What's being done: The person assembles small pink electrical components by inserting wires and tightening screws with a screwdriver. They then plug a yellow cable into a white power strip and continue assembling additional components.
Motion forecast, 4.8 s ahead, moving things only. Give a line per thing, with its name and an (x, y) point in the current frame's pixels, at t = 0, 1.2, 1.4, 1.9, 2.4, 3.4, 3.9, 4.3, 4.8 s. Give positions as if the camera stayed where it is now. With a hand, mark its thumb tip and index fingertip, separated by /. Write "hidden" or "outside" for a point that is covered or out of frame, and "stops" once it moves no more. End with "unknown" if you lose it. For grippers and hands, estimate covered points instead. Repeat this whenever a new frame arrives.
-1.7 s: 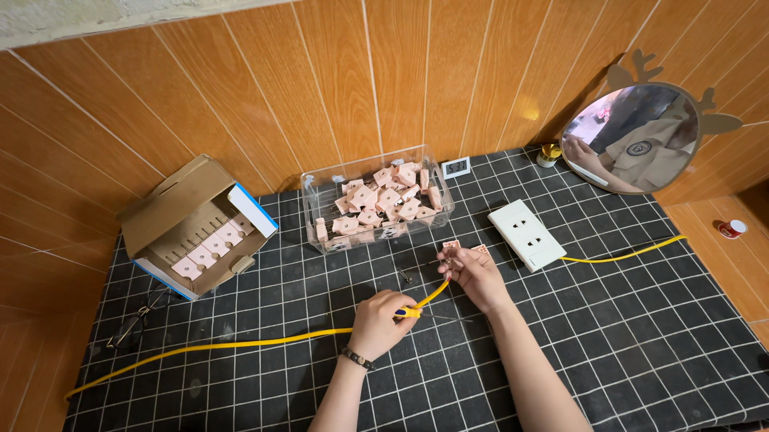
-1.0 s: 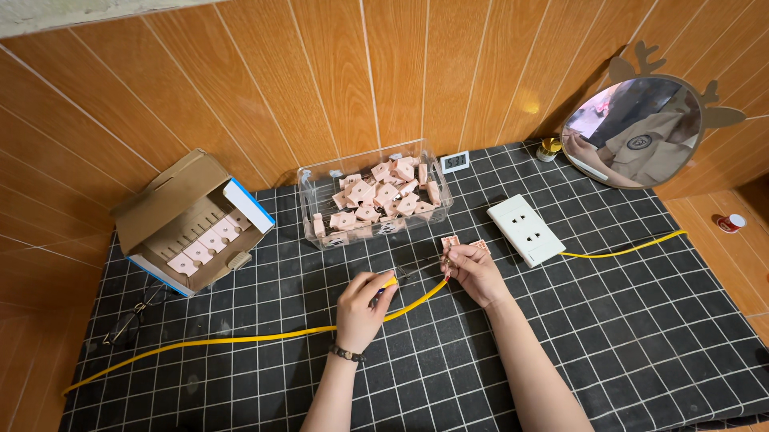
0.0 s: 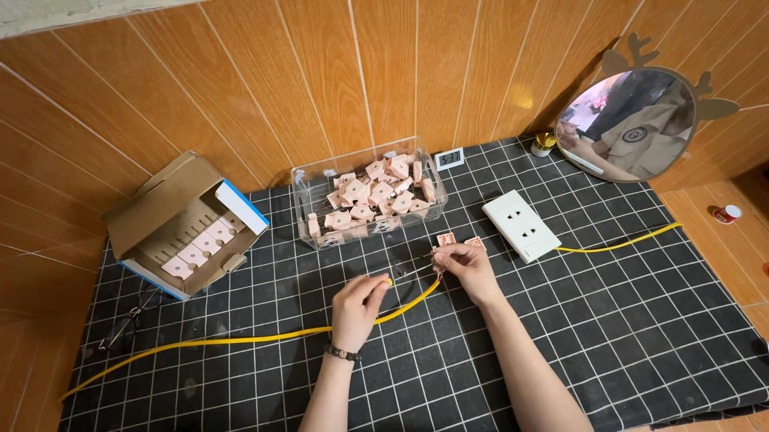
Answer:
yellow and blue screwdriver: (389, 282) (387, 279) (407, 299) (405, 297) (402, 294) (360, 274) (394, 305) (389, 301) (386, 300)
loose yellow cable: (250, 340) (245, 342) (247, 342) (243, 340) (242, 337) (208, 328) stops
left hand: (387, 282)/(390, 276) (379, 277)/(383, 275) (411, 305)/(405, 295) (405, 300)/(403, 293) (401, 295)/(402, 289) (368, 271)/(363, 274) (401, 290)/(409, 283) (395, 285)/(397, 284) (393, 284)/(395, 282)
right hand: (434, 256)/(431, 250) (438, 250)/(434, 244) (442, 246)/(438, 243) (449, 245)/(448, 252) (451, 244)/(449, 250) (428, 262)/(426, 260) (408, 289)/(402, 284) (450, 250)/(449, 243) (465, 247)/(471, 235)

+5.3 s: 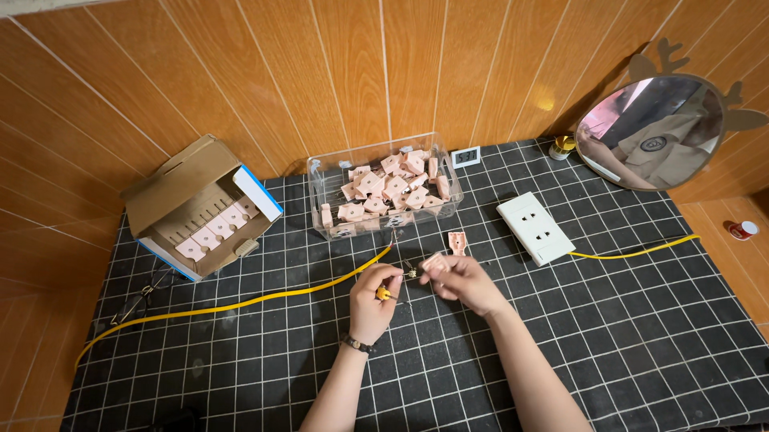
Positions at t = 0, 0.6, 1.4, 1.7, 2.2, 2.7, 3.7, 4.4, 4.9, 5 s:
yellow and blue screwdriver: (384, 294) (397, 297) (389, 264) (400, 270) (406, 277) (403, 275) (404, 270) (407, 275) (388, 264) (391, 267)
pink plug base half: (435, 263) (424, 285) (454, 250) (457, 245) (455, 248) (454, 250) (452, 249) (454, 250) (445, 255) (433, 261)
left hand: (399, 274)/(401, 272) (408, 279)/(412, 280) (393, 270)/(385, 258) (400, 274)/(399, 265) (404, 279)/(405, 274) (393, 272)/(398, 285) (402, 276)/(405, 272) (407, 280)/(409, 267) (383, 269)/(383, 260) (385, 268)/(387, 261)
right hand: (430, 269)/(420, 273) (411, 290)/(412, 300) (443, 247)/(434, 251) (449, 244)/(440, 248) (445, 250)/(441, 247) (447, 252)/(447, 240) (444, 257)/(448, 242) (446, 256)/(449, 243) (442, 245)/(430, 251) (431, 250)/(419, 257)

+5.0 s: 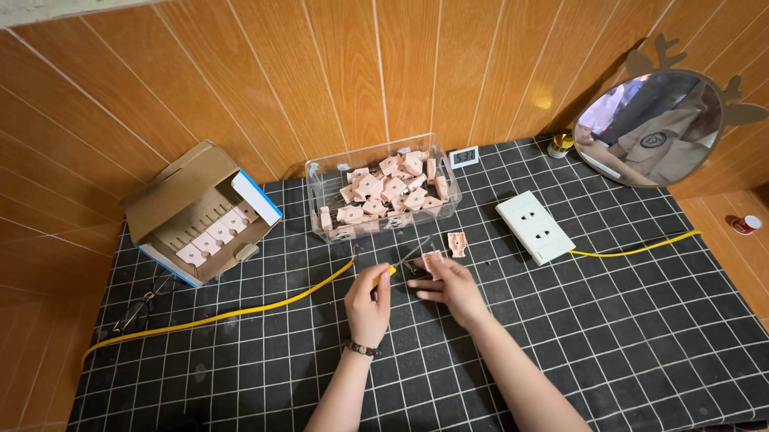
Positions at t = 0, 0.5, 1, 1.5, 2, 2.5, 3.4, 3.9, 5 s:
yellow and blue screwdriver: (392, 270) (396, 277) (389, 272) (382, 272) (396, 281) (395, 285) (409, 293) (408, 294) (394, 271)
pink plug base half: (434, 263) (432, 264) (430, 264) (428, 266) (434, 261) (429, 265) (421, 287) (422, 284) (444, 253)
left hand: (386, 271)/(387, 264) (408, 276)/(397, 274) (397, 270)/(393, 279) (392, 268)/(391, 261) (401, 279)/(404, 271) (404, 280)/(409, 276) (403, 290)/(413, 284) (399, 289)/(413, 284) (396, 284)/(391, 270)
right hand: (431, 252)/(419, 260) (432, 253)/(420, 263) (429, 255)/(420, 264) (427, 257)/(412, 266) (432, 255)/(416, 262) (428, 255)/(419, 274) (413, 275)/(425, 300) (410, 284)/(424, 304) (442, 251)/(432, 251)

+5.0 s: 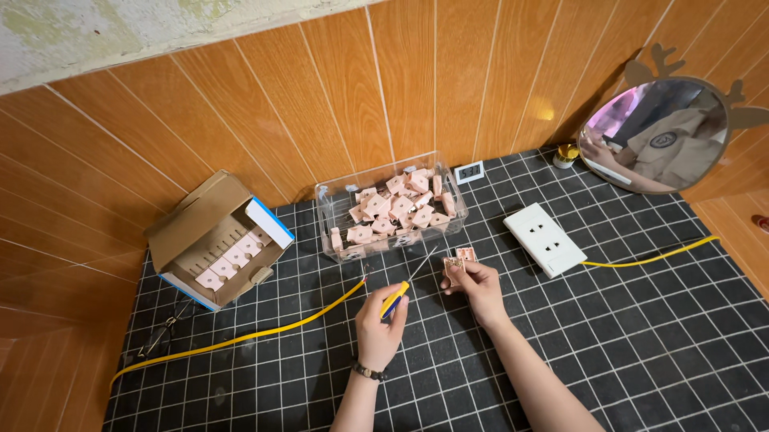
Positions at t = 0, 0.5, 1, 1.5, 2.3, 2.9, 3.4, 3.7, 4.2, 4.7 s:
pink plug base half: (453, 268) (454, 263) (454, 263) (456, 264) (454, 265) (459, 262) (462, 255) (468, 255) (446, 279) (441, 287)
pink plug cover half: (466, 256) (466, 256) (466, 256) (466, 256) (466, 256) (466, 256) (457, 250) (454, 252) (423, 281) (420, 292)
left hand: (407, 301)/(401, 287) (406, 300)/(403, 290) (408, 301)/(404, 292) (403, 290)/(404, 286) (402, 292)/(397, 272) (406, 295)/(409, 286) (401, 288)/(403, 283) (398, 289)/(399, 281) (424, 299)/(422, 278) (411, 296)/(404, 275)
right hand: (451, 266)/(441, 266) (448, 267)/(443, 263) (449, 266)/(444, 260) (447, 271)/(451, 263) (446, 271)/(452, 262) (454, 268)/(453, 264) (456, 263)/(459, 255) (459, 259)/(462, 251) (442, 276)/(434, 271) (439, 282)/(429, 282)

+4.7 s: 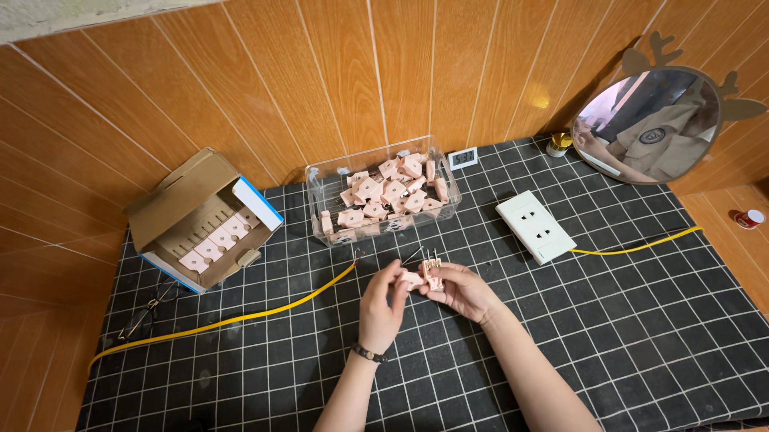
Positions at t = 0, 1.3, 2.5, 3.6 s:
pink plug base half: (433, 275) (434, 269) (413, 291) (420, 304)
pink plug cover half: (411, 280) (408, 271) (411, 287) (420, 300)
left hand: (402, 283)/(396, 262) (411, 288)/(406, 271) (405, 280)/(397, 271) (422, 285)/(415, 304)
right hand: (431, 270)/(421, 269) (428, 266)/(421, 262) (410, 283)/(400, 267) (436, 268)/(441, 266)

